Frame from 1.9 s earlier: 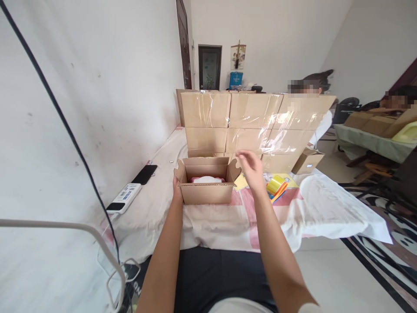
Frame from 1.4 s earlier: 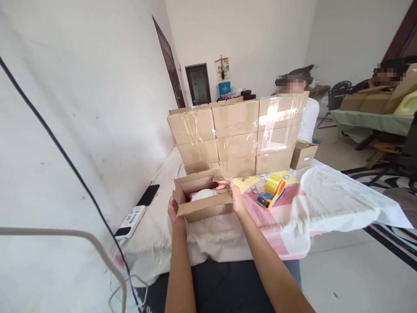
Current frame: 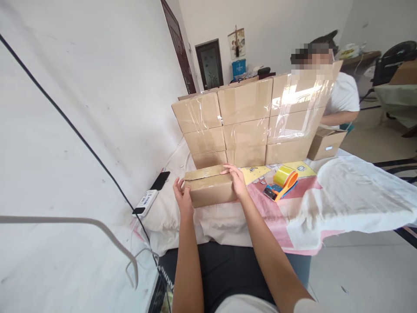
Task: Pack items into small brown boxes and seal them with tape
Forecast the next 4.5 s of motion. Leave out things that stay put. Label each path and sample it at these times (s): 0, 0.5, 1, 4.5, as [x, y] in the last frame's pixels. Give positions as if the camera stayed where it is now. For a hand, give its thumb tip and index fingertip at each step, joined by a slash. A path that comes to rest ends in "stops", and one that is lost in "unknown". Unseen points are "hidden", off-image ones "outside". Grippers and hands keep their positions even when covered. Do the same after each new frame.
orange and blue tape dispenser with yellow roll: [281, 183] [281, 183] [287, 176] [262, 187]
left hand: [187, 186]/[179, 177] [210, 187]/[206, 179] [213, 182]/[206, 171] [252, 208]/[249, 221]
right hand: [230, 166]/[222, 163] [228, 171]/[223, 170] [283, 171]/[288, 166] [279, 180]/[267, 190]

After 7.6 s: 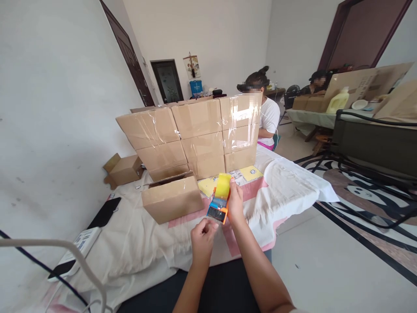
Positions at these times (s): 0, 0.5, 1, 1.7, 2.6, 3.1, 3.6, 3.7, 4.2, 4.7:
left hand: [216, 222]/[215, 231] [218, 222]/[213, 233] [215, 222]/[212, 233] [209, 219]/[209, 234] [212, 223]/[211, 231] [211, 222]/[209, 234] [206, 224]/[211, 236] [206, 224]/[212, 235] [208, 224]/[214, 238] [215, 226]/[216, 238]

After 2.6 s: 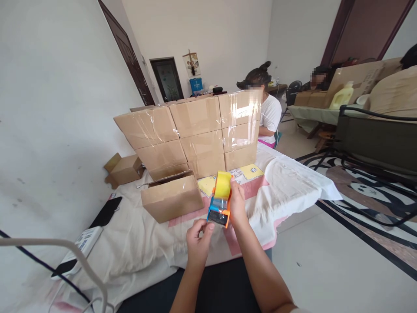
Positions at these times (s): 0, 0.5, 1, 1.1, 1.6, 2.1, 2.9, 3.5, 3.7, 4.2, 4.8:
orange and blue tape dispenser with yellow roll: [221, 199] [220, 199] [218, 201] [218, 201] [220, 201] [219, 200] [217, 202] [217, 202] [216, 202] [213, 204] [199, 211]
left hand: [211, 223]/[210, 230] [210, 222]/[209, 233] [205, 224]/[210, 235] [206, 224]/[211, 235] [207, 224]/[213, 237] [214, 225]/[216, 237] [215, 228]/[211, 238] [218, 229]/[213, 237] [218, 228]/[213, 238] [219, 233]/[218, 234] [209, 239]/[207, 246]
right hand: [233, 177]/[227, 188] [230, 178]/[224, 185] [227, 180]/[221, 187] [227, 180]/[221, 188] [229, 179]/[224, 192] [230, 180]/[226, 193] [228, 181]/[223, 192] [225, 181]/[218, 188] unknown

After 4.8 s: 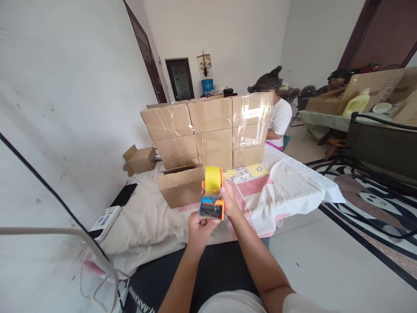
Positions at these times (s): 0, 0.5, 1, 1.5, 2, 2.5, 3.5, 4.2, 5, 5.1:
orange and blue tape dispenser with yellow roll: [212, 192] [217, 189] [221, 189] [216, 190] [217, 189] [219, 190] [252, 195] [244, 201] [247, 205] [240, 216]
strip of clear tape: hidden hidden hidden hidden hidden hidden [225, 242] [209, 285] [209, 286] [212, 277]
left hand: [219, 217]/[216, 224] [214, 211]/[218, 221] [214, 210]/[217, 221] [210, 210]/[212, 222] [209, 206]/[209, 221] [209, 207]/[208, 222] [234, 226]/[227, 244] [209, 261]/[209, 271] [208, 257]/[204, 278] [210, 256]/[207, 274]
right hand: [220, 185]/[207, 181] [223, 177]/[214, 177] [225, 180]/[219, 178] [222, 178]/[215, 179] [223, 178]/[218, 181] [224, 179]/[221, 183] [255, 191]/[242, 188] [241, 212]/[233, 204] [240, 214]/[235, 207] [242, 210]/[235, 202]

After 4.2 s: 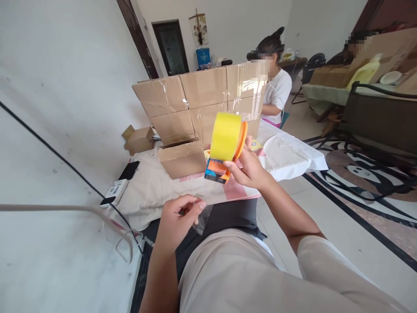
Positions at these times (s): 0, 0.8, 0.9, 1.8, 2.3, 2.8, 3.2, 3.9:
orange and blue tape dispenser with yellow roll: [225, 148] [228, 153] [222, 163] [205, 180] [221, 159] [229, 147] [230, 151] [228, 150]
strip of clear tape: [203, 217] [203, 219] [205, 215] [203, 212] [188, 218] [177, 223] [183, 219] [217, 196]
left hand: [202, 203]/[202, 210] [202, 202]/[200, 215] [203, 202]/[202, 213] [202, 200]/[202, 210] [185, 206]/[185, 213] [178, 219]/[176, 223] [180, 217]/[181, 215] [204, 216]/[205, 217]
right hand: [226, 163]/[221, 160] [226, 167]/[223, 164] [227, 164]/[222, 160] [211, 171]/[212, 173] unknown

